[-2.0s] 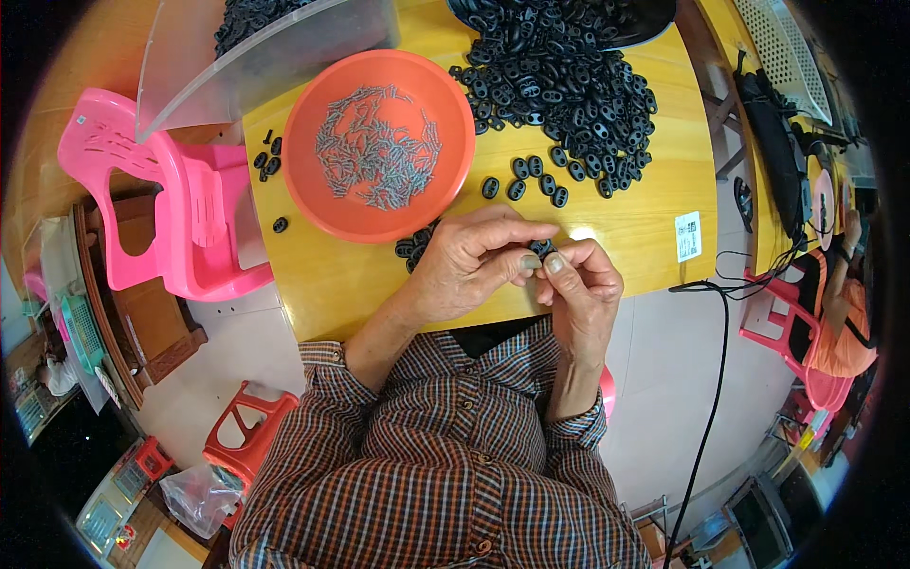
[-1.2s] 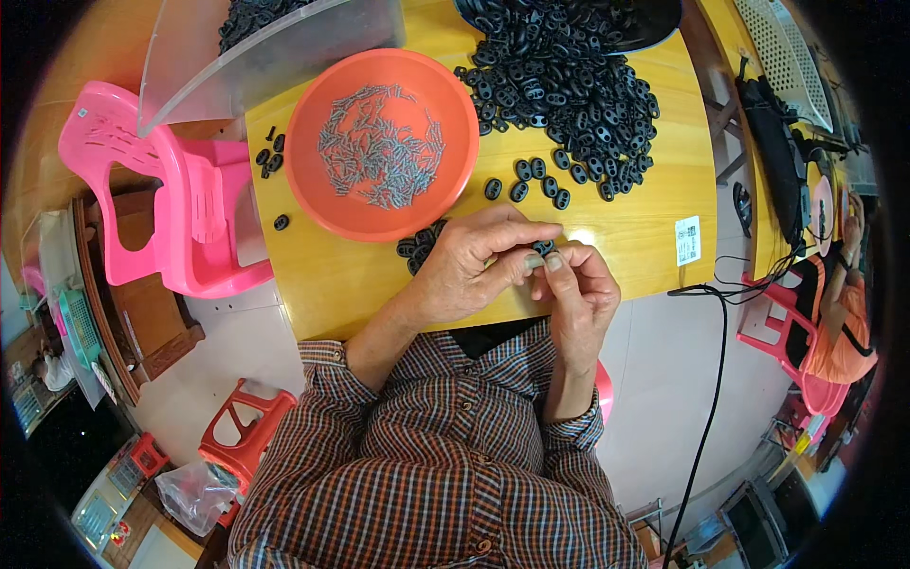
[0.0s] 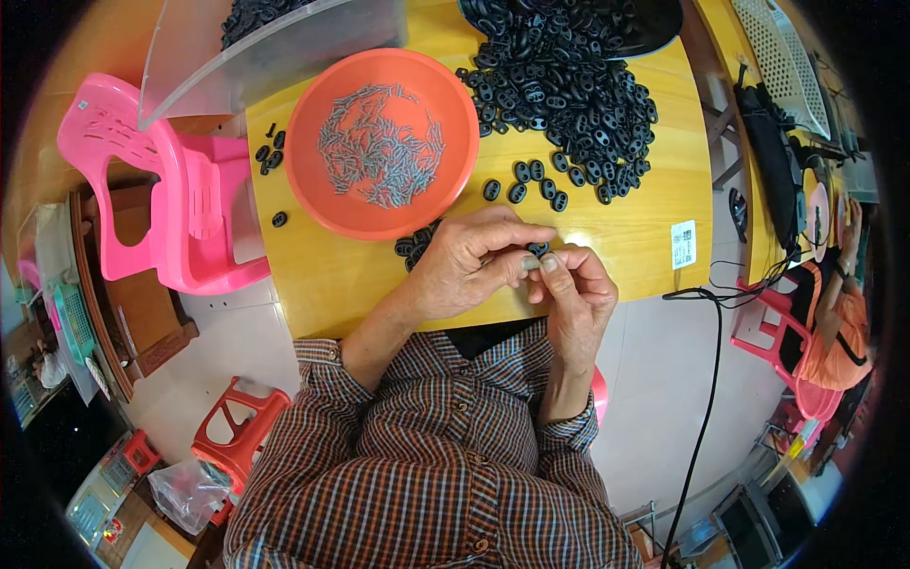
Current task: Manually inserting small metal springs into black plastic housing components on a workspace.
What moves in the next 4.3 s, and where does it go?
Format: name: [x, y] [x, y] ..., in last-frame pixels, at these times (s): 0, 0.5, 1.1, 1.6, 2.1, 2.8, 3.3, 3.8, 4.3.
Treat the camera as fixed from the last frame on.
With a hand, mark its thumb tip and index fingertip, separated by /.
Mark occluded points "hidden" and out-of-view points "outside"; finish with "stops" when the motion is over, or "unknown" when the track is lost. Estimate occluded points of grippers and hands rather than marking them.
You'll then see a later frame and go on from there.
left hand: [522, 257]/[550, 232] [518, 266]/[547, 247] [519, 270]/[549, 254] [528, 269]/[554, 252] [530, 258]/[551, 235] [535, 266]/[551, 242] stops

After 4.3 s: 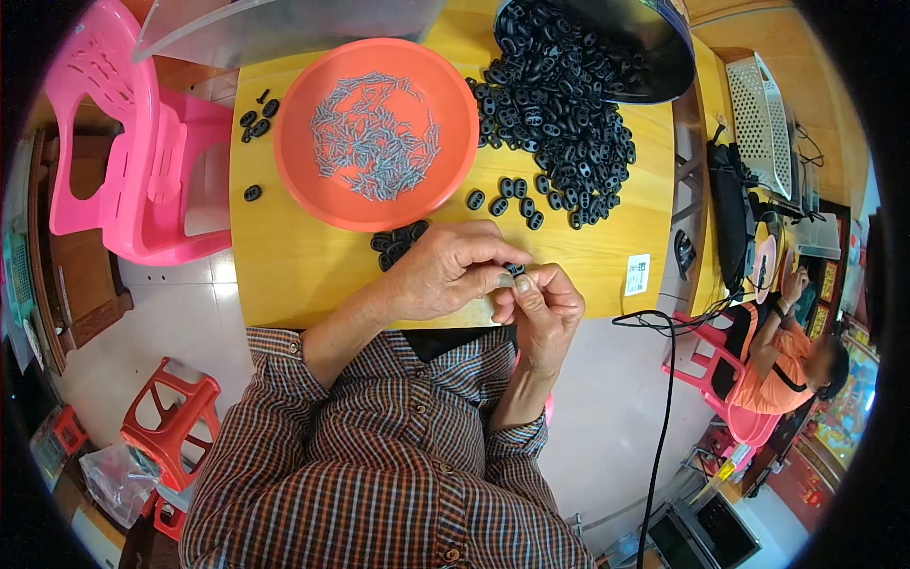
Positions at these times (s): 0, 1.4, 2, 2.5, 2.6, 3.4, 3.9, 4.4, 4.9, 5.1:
black oval plastic housing: [513, 269] [518, 268] [517, 250] [527, 254] [523, 253] [527, 249] [529, 252] [503, 255] [491, 262] [489, 266]
left hand: [500, 273]/[526, 258] [503, 274]/[527, 257] [503, 256]/[522, 240] [509, 265]/[529, 242] [508, 266]/[528, 242] [510, 255]/[527, 241] [509, 255]/[530, 239] [489, 258]/[504, 242] [474, 268]/[498, 248] [476, 276]/[496, 253]
right hand: [524, 277]/[521, 284] [533, 273]/[525, 287] [521, 266]/[533, 239] [522, 270]/[541, 245] [521, 271]/[541, 248] [527, 260]/[537, 248] [534, 267]/[544, 248] [504, 271]/[513, 251] [493, 278]/[504, 266] [492, 282]/[502, 270]

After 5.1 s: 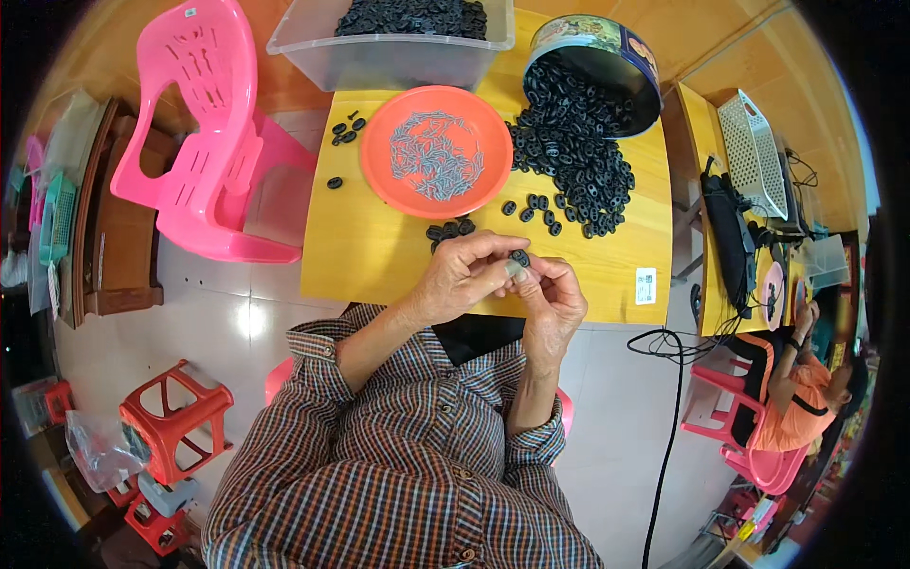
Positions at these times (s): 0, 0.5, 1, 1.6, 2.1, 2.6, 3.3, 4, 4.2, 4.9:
black oval plastic housing: [519, 257] [499, 262] hidden hidden hidden hidden hidden hidden hidden hidden
bunch of black oval cord locks: [448, 233] [448, 233] [448, 233] [443, 239] [435, 245] [432, 246] [434, 305] [431, 329] [429, 329] [420, 328]
left hand: [508, 266]/[524, 247] [488, 267]/[501, 250] [427, 246]/[434, 227] [425, 244]/[433, 223] [439, 330]/[451, 329] [450, 299]/[472, 302] [440, 293]/[466, 291] [443, 296]/[462, 298] [443, 303]/[461, 304] [422, 296]/[438, 305]
right hand: [521, 273]/[530, 262] [504, 275]/[509, 269] [490, 253]/[491, 237] [459, 241]/[467, 221] [449, 252]/[456, 222] [425, 257]/[433, 229] [432, 313]/[431, 289] [454, 321]/[449, 310] [440, 336]/[438, 327] [499, 302]/[503, 297]

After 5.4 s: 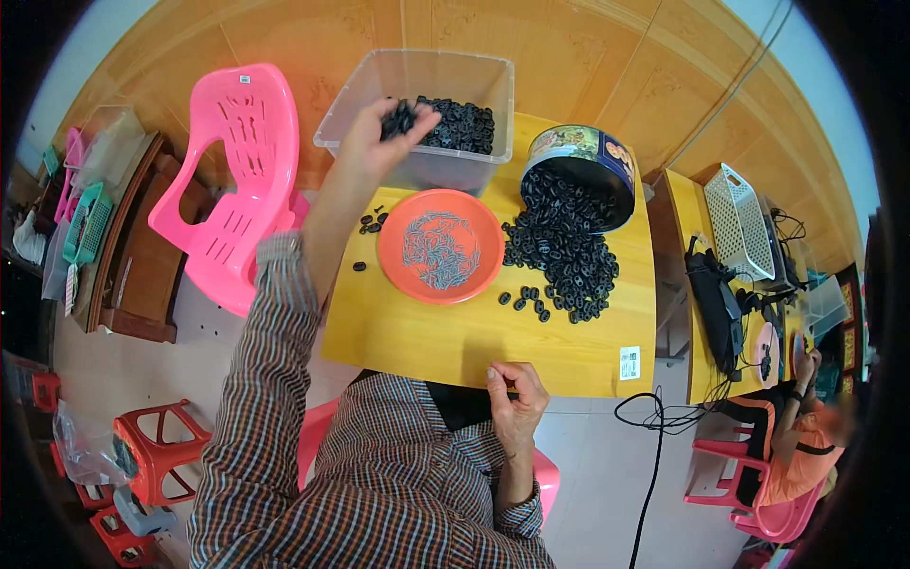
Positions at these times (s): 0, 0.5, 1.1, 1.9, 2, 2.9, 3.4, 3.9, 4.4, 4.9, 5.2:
left hand: [381, 98]/[394, 102] [335, 90]/[365, 92] [454, 305]/[466, 305] [487, 335]/[488, 325] [487, 335]/[488, 325] [486, 338]/[488, 328] [480, 329]/[489, 313] [485, 334]/[491, 324] stops
right hand: [491, 371]/[495, 366] [493, 365]/[496, 361] [498, 355]/[500, 349] [511, 307]/[515, 298] [514, 304]/[517, 295] [526, 288]/[528, 291] [503, 326]/[496, 333] [497, 335]/[495, 335] [500, 334]/[497, 326] [497, 334]/[496, 327] [505, 332]/[504, 332]

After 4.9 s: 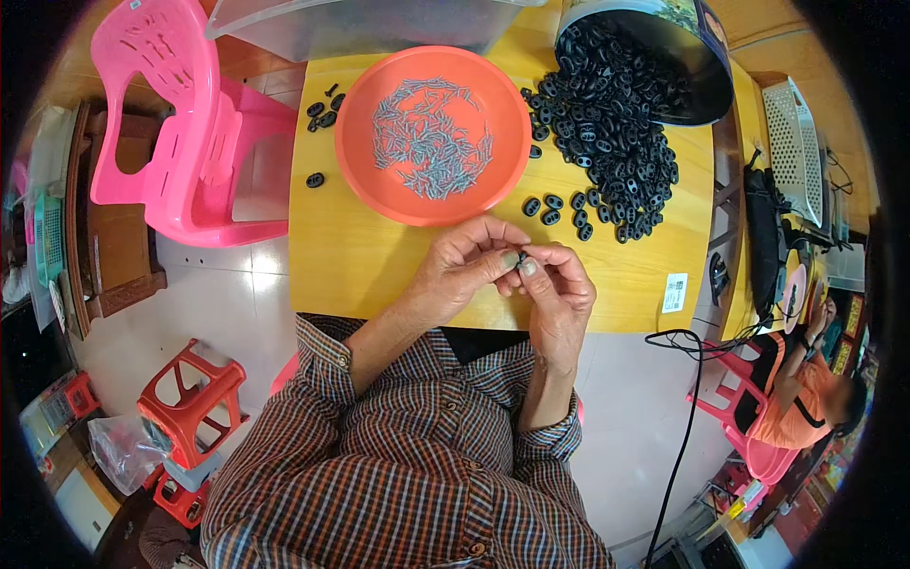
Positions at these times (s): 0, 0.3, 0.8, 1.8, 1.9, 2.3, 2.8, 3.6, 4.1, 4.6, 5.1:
left hand: [511, 258]/[521, 243] [511, 257]/[524, 252] [509, 262]/[515, 261] [511, 262]/[520, 248] [513, 267]/[524, 251] [513, 269]/[515, 256] [494, 260]/[495, 249] [444, 183]/[440, 169] [472, 169]/[472, 157] [451, 188]/[451, 178] [464, 165]/[493, 146]
right hand: [528, 264]/[528, 253] [540, 263]/[538, 263] [536, 265]/[536, 266] [544, 263]/[536, 274] [543, 266]/[535, 276] [542, 264]/[536, 265] [530, 267]/[527, 263] [522, 265]/[521, 265] stops

